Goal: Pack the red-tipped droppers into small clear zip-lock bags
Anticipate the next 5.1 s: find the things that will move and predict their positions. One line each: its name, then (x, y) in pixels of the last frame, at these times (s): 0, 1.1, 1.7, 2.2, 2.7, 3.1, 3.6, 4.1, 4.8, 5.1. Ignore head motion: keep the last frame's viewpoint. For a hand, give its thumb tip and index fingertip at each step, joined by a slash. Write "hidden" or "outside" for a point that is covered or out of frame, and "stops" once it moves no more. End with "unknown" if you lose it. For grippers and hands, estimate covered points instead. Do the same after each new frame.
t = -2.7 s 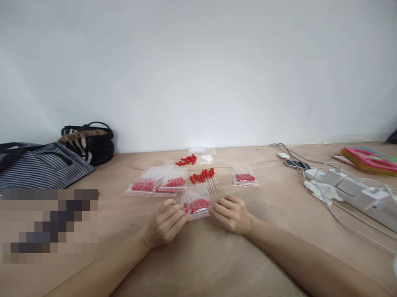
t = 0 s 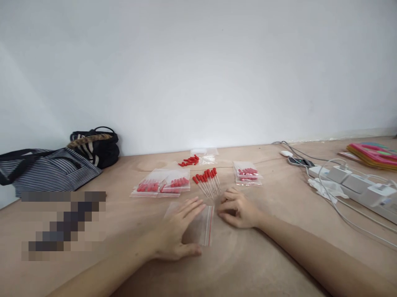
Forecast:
clear zip-lock bag: (191, 224) (188, 216) (188, 217) stops
bunch of red-tipped droppers: (215, 179) (215, 179) (215, 179) (220, 180) (226, 180) (225, 194) (222, 214) (221, 216) (202, 220) (195, 221)
left hand: (201, 254)/(206, 208) (206, 242)/(201, 198) (204, 236)/(198, 197) (204, 237)/(199, 196) (205, 240)/(199, 198) (206, 240)/(201, 197) (206, 240)/(202, 197) stops
right hand: (222, 214)/(218, 214) (215, 248)/(197, 225) (217, 190)/(215, 192) unknown

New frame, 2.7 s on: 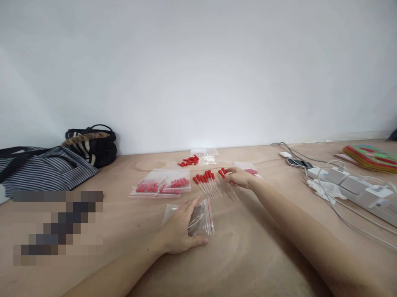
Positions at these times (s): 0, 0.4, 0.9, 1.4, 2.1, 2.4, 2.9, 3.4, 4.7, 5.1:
clear zip-lock bag: (190, 219) (190, 218) (190, 219) (189, 220) (191, 219) (191, 220) (191, 219) (194, 220) (204, 219) (203, 219)
bunch of red-tipped droppers: (226, 181) (227, 195) (223, 215) (222, 216) (203, 221) (197, 222) (193, 221) (196, 221) (205, 219) (204, 220)
red-tipped dropper: (214, 181) (214, 181) (214, 181) (214, 181) (214, 181) (214, 181) (214, 181) (214, 181) (233, 204) (224, 219)
left hand: (206, 241)/(200, 198) (207, 241)/(202, 198) (207, 242)/(203, 198) (207, 242)/(205, 200) (206, 240)/(205, 200) (205, 240)/(205, 199) (205, 246)/(203, 198) (197, 244)/(196, 205) (204, 239)/(204, 205) (203, 238)/(205, 203)
right hand: (224, 181)/(222, 177) (224, 195)/(226, 193) (218, 207)/(219, 200) (229, 227)/(225, 206) (213, 225)/(213, 219) (209, 225)/(210, 217) (207, 220)/(210, 211) (216, 181)/(219, 177) (230, 199)/(229, 192) (227, 220)/(227, 213)

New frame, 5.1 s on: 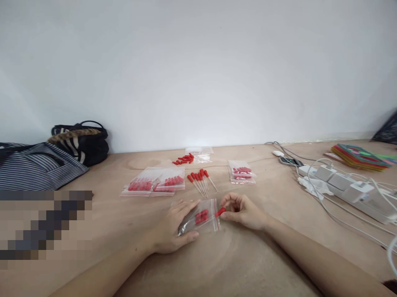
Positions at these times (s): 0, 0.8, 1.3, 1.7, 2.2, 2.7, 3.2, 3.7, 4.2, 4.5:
red-tipped dropper: (216, 215) (201, 218) hidden hidden hidden hidden hidden hidden hidden hidden
red-tipped dropper: (209, 179) (209, 179) (209, 179) (216, 177) (227, 194) (219, 210) (204, 222) hidden hidden hidden
left hand: (196, 236)/(199, 201) (196, 230)/(198, 202) (193, 228)/(197, 203) (192, 231)/(197, 205) (192, 230)/(197, 204) (195, 236)/(199, 205) (194, 235)/(198, 204) (190, 227)/(194, 202) stops
right hand: (221, 217)/(221, 210) (207, 224)/(209, 217) (214, 179)/(217, 173) (214, 178)/(213, 171) (224, 192)/(228, 185) (225, 216)/(226, 211) (214, 227)/(216, 222) (209, 223)/(214, 218) (206, 174)/(208, 175) (197, 175)/(202, 174)

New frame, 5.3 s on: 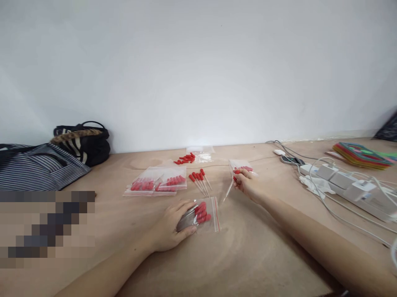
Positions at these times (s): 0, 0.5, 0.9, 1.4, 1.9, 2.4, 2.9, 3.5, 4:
clear zip-lock bag: (195, 215) (195, 215) (195, 215) (195, 216) (194, 215) (195, 214) (198, 222) (224, 191) (221, 183)
red-tipped dropper: (231, 186) (230, 199) (219, 213) (205, 222) hidden hidden hidden hidden hidden
left hand: (192, 228)/(195, 204) (192, 227)/(195, 203) (195, 232)/(196, 203) (194, 232)/(196, 203) (194, 233)/(196, 204) (192, 224)/(199, 205) (196, 240)/(200, 206) (194, 228)/(198, 202) (213, 208)/(216, 197)
right hand: (234, 176)/(234, 172) (233, 195)/(236, 192) (223, 216)/(225, 211) (214, 223)/(208, 224) (206, 217)/(210, 218) (209, 218)/(209, 221) (208, 210)/(211, 212) (241, 183)/(244, 187) (234, 183)/(239, 183)

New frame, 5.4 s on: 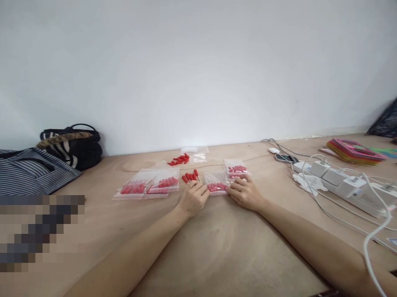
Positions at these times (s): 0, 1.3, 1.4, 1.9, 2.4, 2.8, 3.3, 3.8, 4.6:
left hand: (210, 191)/(206, 197) (210, 191)/(210, 194) (211, 191)/(211, 194) (212, 191)/(212, 193) (212, 191)/(213, 193) (209, 188)/(211, 192) (212, 190)/(215, 191) (215, 192)/(217, 194) (210, 188)/(211, 192)
right hand: (228, 190)/(227, 193) (226, 190)/(223, 193) (226, 189)/(224, 193) (221, 191)/(220, 194) (217, 191)/(217, 193) (225, 189)/(225, 189) (230, 187)/(230, 191) (223, 190)/(222, 193) (224, 188)/(223, 191)

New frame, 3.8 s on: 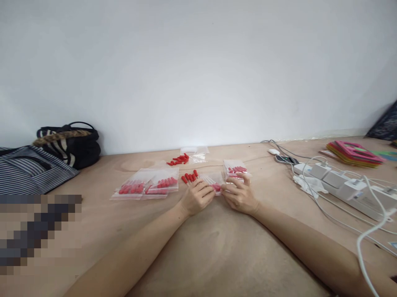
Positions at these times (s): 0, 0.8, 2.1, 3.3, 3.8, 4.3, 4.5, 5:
clear zip-lock bag: (212, 184) (215, 182) (213, 183) (233, 171) stops
empty clear zip-lock bag: hidden hidden hidden hidden hidden (154, 158) (151, 148) (171, 220)
left hand: (215, 193)/(216, 195) (210, 189)/(211, 193) (211, 192)/(213, 194) (162, 196)/(162, 198) unknown
right hand: (223, 191)/(222, 195) (224, 190)/(223, 193) (217, 192)/(214, 193) (242, 173)/(236, 169) (230, 184)/(226, 180) (231, 185)/(225, 183) (230, 186)/(225, 184) (192, 181)/(198, 174)

